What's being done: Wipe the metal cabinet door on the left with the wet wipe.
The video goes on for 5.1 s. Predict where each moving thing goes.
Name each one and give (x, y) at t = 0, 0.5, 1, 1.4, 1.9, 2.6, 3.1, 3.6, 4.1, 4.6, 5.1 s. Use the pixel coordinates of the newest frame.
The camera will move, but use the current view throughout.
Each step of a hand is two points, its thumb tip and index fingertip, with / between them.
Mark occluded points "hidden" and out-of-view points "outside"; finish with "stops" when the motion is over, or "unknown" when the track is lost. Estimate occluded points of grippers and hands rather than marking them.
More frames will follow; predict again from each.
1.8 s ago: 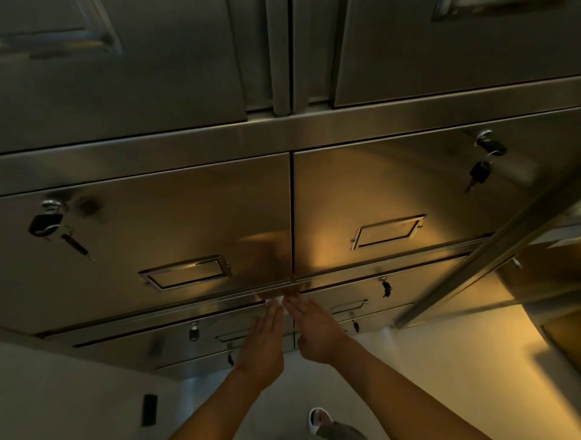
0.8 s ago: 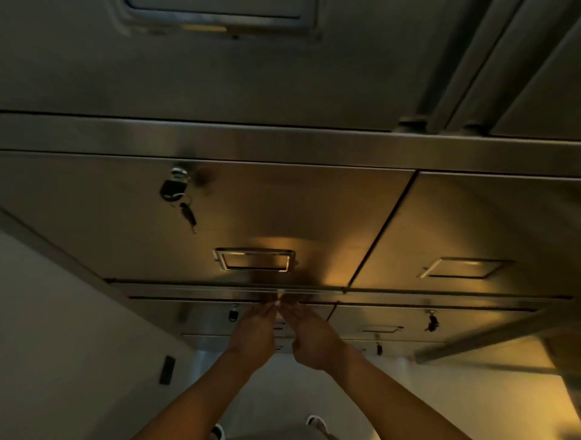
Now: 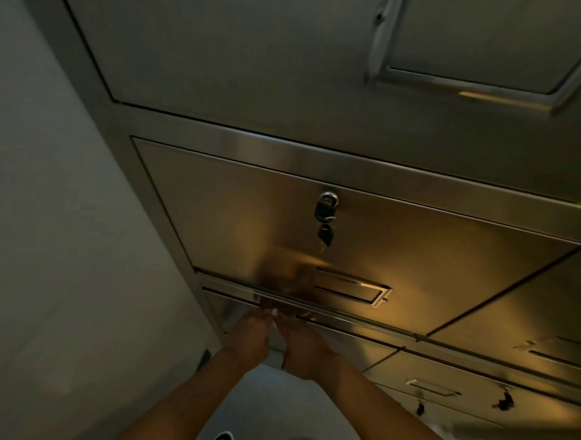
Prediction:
white wet wipe: (274, 312) (242, 302) (211, 293) (221, 296) (286, 316) (368, 341) (399, 350) (388, 358) (383, 353) (386, 345) (370, 339)
left hand: (265, 343)/(277, 317) (229, 324)/(245, 311) (206, 302)/(213, 302) (213, 324)/(221, 304) (275, 340)/(286, 316) (354, 372)/(373, 342) (376, 387)/(397, 362) (371, 388)/(388, 358) (334, 372)/(352, 347) (316, 363)/(328, 335) (292, 356)/(309, 336)
right hand: (288, 353)/(279, 310) (251, 341)/(245, 299) (213, 333)/(215, 295) (230, 334)/(225, 293) (297, 353)/(290, 315) (383, 384)/(376, 344) (408, 392)/(400, 352) (385, 368)/(385, 359) (389, 368)/(389, 358) (386, 355)/(390, 356) (365, 343)/(372, 346)

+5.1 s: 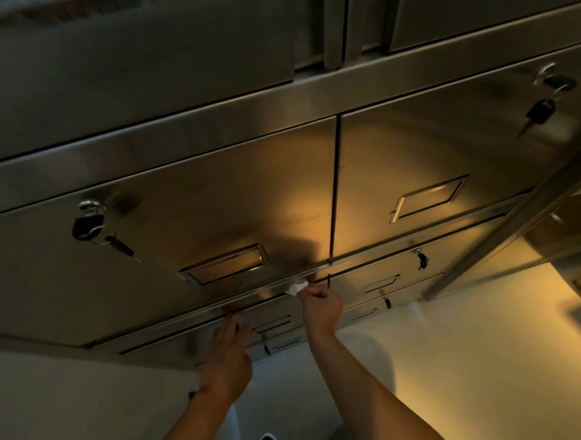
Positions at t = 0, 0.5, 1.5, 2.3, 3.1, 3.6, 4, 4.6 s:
white wet wipe: (298, 288) (242, 307) (138, 347) (151, 342) (272, 296) (312, 282) (322, 278) (293, 288)
left hand: (243, 350)/(250, 321) (191, 392)/(199, 357) (145, 401)/(144, 369) (153, 399)/(154, 359) (245, 347)/(244, 308) (257, 350)/(251, 310) (254, 351)/(248, 312) (246, 352)/(244, 313)
right hand: (298, 294)/(301, 293) (241, 313)/(244, 316) (143, 351)/(142, 354) (159, 346)/(158, 344) (270, 300)/(277, 300) (310, 286)/(316, 284) (318, 284)/(324, 281) (290, 294)/(295, 292)

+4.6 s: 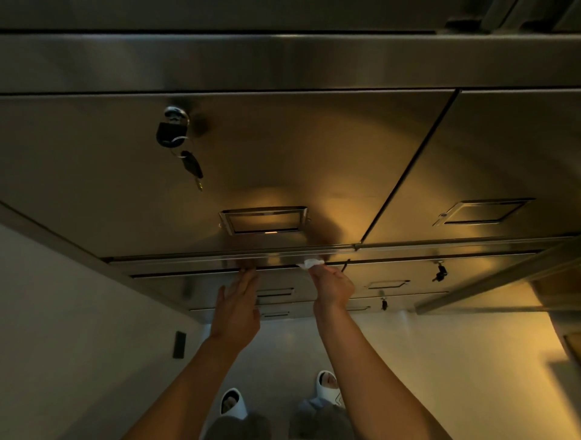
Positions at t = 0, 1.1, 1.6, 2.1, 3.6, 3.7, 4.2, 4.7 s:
white wet wipe: (311, 263) (188, 271) (146, 273) (154, 272) (346, 265) (351, 269) (368, 265) (351, 265)
left hand: (250, 309)/(257, 273) (160, 321)/(163, 283) (141, 329)/(134, 294) (136, 337)/(130, 307) (321, 298)/(333, 270) (327, 297)/(338, 271) (360, 309)/(370, 268) (351, 309)/(353, 272)
right hand: (306, 268)/(312, 267) (189, 277)/(195, 278) (149, 282)/(153, 283) (146, 283)/(152, 280) (348, 274)/(354, 270) (352, 279)/(359, 276) (369, 276)/(371, 266) (368, 296)/(355, 262)

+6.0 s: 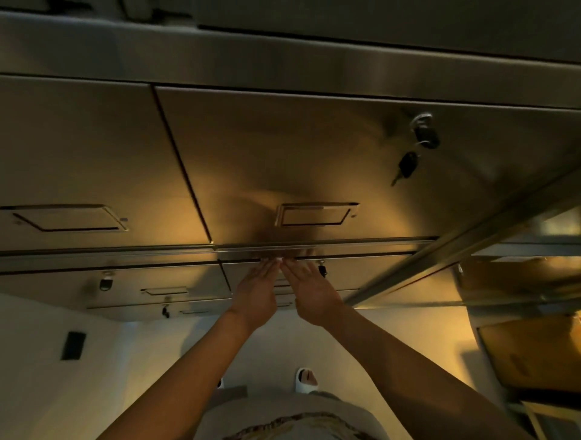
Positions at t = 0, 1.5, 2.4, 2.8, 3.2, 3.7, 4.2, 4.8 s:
white wet wipe: (280, 260) (405, 254) (351, 257) (312, 258) (262, 261) (229, 262) (261, 261) (312, 258)
left hand: (267, 289)/(276, 255) (406, 287)/(404, 251) (341, 294)/(346, 255) (300, 294)/(307, 254) (253, 297)/(258, 256) (220, 301)/(225, 261) (253, 305)/(256, 265) (308, 293)/(310, 252)
right hand: (301, 294)/(284, 257) (411, 290)/(406, 254) (358, 293)/(354, 253) (319, 296)/(314, 254) (272, 302)/(266, 258) (242, 302)/(233, 260) (273, 298)/(265, 259) (322, 299)/(315, 261)

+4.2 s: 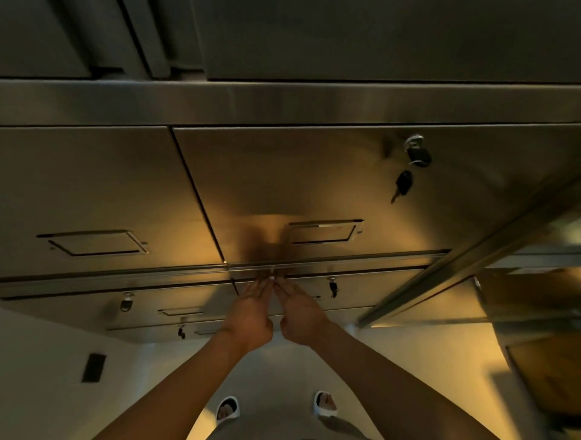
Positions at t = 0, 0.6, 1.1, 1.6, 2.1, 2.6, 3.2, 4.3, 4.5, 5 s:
white wet wipe: (272, 279) (323, 274) (365, 272) (414, 269) (418, 272) (410, 274) (420, 268) (341, 273) (314, 275) (255, 279)
left hand: (266, 323)/(268, 283) (320, 310)/(321, 269) (363, 310)/(362, 269) (415, 307)/(410, 266) (411, 306)/(410, 273) (377, 305)/(390, 283) (357, 304)/(367, 288) (268, 314)/(289, 283) (246, 315)/(266, 283) (198, 325)/(220, 291)
right hand: (285, 316)/(276, 277) (335, 316)/(326, 277) (379, 301)/(369, 267) (413, 306)/(415, 268) (414, 307)/(412, 273) (411, 282)/(417, 280) (420, 267)/(423, 267) (339, 273)/(341, 273) (313, 275)/(316, 275) (255, 279)/(260, 277)

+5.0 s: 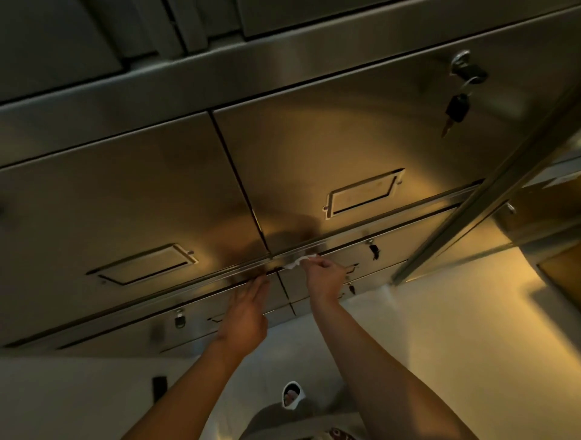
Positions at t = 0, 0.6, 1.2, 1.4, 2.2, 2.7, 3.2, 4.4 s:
white wet wipe: (299, 261) (284, 266) (348, 243) (371, 236) (445, 209) (452, 208) (422, 233) (242, 391)
left hand: (257, 320)/(266, 283) (264, 318)/(271, 280) (321, 288)/(326, 254) (344, 280)/(350, 246) (400, 266)/(399, 234) (406, 270)/(404, 239) (405, 277)/(397, 251) (242, 394)/(248, 375)
right hand: (299, 261)/(303, 258) (286, 268)/(293, 264) (348, 246)/(357, 242) (375, 236)/(382, 233) (449, 208)/(457, 205) (458, 207)/(461, 205) (427, 235)/(435, 230) (259, 397)/(253, 386)

